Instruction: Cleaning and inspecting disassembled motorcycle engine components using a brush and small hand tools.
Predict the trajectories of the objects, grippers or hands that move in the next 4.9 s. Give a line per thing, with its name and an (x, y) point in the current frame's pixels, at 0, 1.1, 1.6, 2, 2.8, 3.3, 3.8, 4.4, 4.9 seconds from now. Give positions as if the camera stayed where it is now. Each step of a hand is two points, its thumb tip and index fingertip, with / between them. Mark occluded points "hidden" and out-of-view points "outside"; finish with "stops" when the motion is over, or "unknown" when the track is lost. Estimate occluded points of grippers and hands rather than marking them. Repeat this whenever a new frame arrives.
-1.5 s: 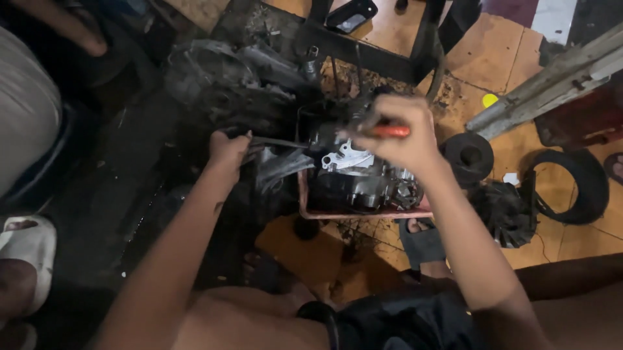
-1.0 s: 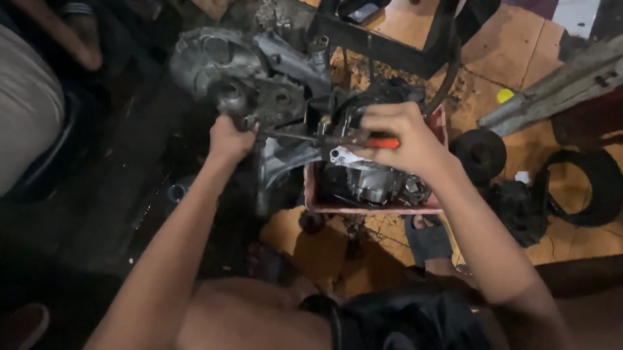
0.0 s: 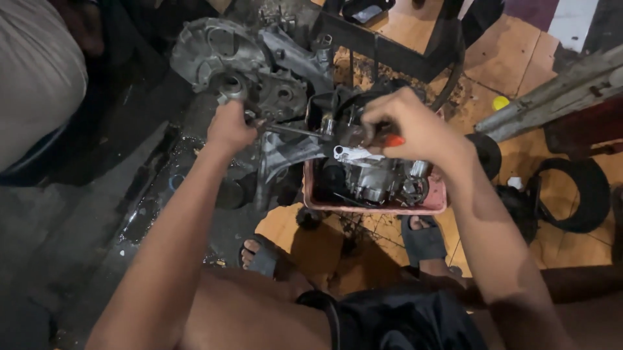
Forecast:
orange-handled brush: (372, 139) (369, 131) (382, 121) (389, 133) (423, 147) (408, 166) (402, 192) (416, 196) (384, 190)
right hand: (377, 150)/(374, 142) (375, 142)/(379, 146) (369, 136)/(385, 131) (382, 155)/(396, 145) (409, 160)/(425, 152) (393, 165)/(406, 167) (393, 196)/(407, 201) (430, 195)/(437, 213) (393, 180)/(376, 171)

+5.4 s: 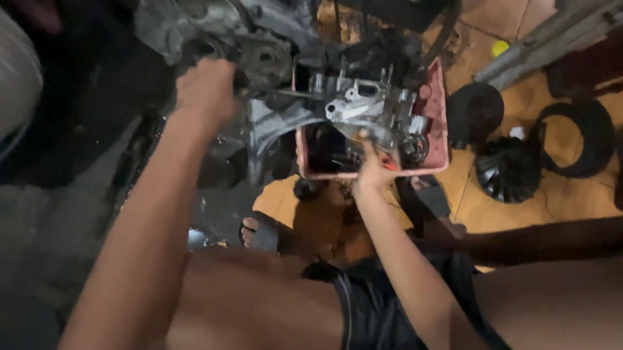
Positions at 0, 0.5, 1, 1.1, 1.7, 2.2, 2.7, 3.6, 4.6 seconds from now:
orange-handled brush: (370, 148) (370, 155) (366, 152) (381, 155) (348, 152) (300, 145) (305, 151) (270, 175) (281, 185)
left hand: (243, 90)/(226, 76) (242, 94)/(232, 86) (241, 95)/(235, 88) (245, 97)/(239, 90) (252, 101)/(236, 91) (252, 102)/(238, 96) (252, 106)/(238, 99) (254, 105)/(251, 89) (272, 118)/(266, 104)
right hand: (362, 133)/(384, 143) (359, 148)/(385, 143) (356, 133)/(383, 150) (373, 139)/(388, 154) (337, 129)/(350, 143) (302, 151)/(318, 145) (292, 150)/(298, 151) (276, 180)/(269, 175) (281, 204)/(275, 179)

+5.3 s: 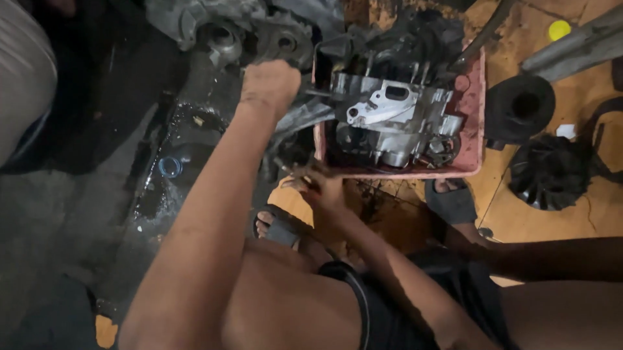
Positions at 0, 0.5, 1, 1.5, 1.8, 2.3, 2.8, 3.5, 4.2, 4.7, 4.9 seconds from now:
orange-handled brush: (300, 176) (287, 177) (273, 192) (283, 185) (317, 160) (309, 160) (301, 158) (315, 148) (346, 165) (308, 148) (302, 128)
left hand: (264, 98)/(280, 98) (265, 96)/(279, 98) (273, 93)/(287, 93) (281, 87)/(286, 90) (285, 80)/(290, 85) (280, 87)/(286, 87) (278, 86)/(286, 86) (275, 89)/(286, 88) (280, 95)/(292, 90) (283, 95)/(290, 86) (282, 104)/(287, 90)
right hand: (304, 181)/(298, 168) (300, 185)/(283, 173) (264, 204)/(267, 195) (273, 191)/(275, 187) (321, 162)/(326, 152) (310, 177)/(313, 150) (305, 174)/(306, 151) (312, 157)/(310, 134) (344, 157)/(344, 151) (309, 164)/(312, 149) (297, 150)/(294, 133)

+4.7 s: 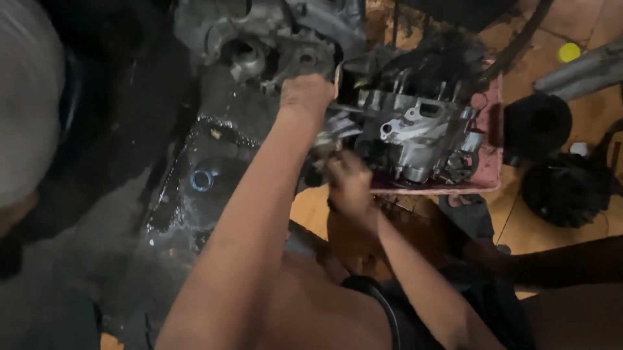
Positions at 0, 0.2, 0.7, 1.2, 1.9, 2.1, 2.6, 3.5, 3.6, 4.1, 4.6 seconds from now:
orange-handled brush: (329, 160) (323, 141) (312, 145) (306, 154) (294, 153) (316, 145) (366, 154) (347, 157) (345, 158) (352, 160) (353, 157)
left hand: (308, 109)/(314, 99) (307, 117)/(313, 103) (314, 111)/(307, 100) (312, 112)/(312, 93) (319, 107)/(312, 91) (316, 110)/(308, 92) (315, 109)/(309, 92) (320, 110)/(312, 98) (318, 110)/(311, 98) (315, 109)/(311, 91) (312, 110)/(310, 94)
right hand: (329, 176)/(333, 161) (317, 162)/(316, 145) (306, 153)/(301, 148) (310, 167)/(312, 161) (292, 175)/(282, 158) (322, 173)/(316, 140) (361, 152)/(360, 156) (337, 164)/(347, 161) (351, 159)/(357, 160) (350, 175)/(353, 158) (346, 180)/(353, 161)

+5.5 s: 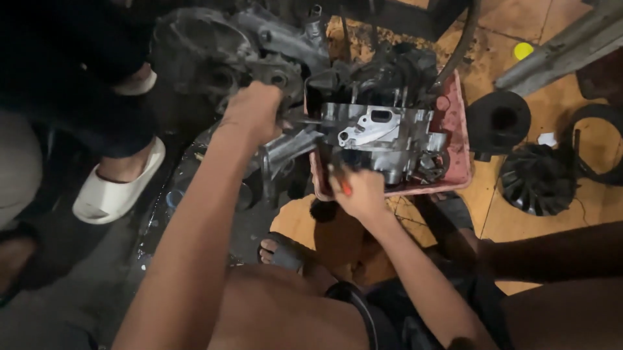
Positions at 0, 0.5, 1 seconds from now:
orange-handled brush: (341, 176) (362, 176) (373, 173)
right hand: (331, 199)/(343, 198) (348, 190)/(358, 172) (358, 177)/(373, 204)

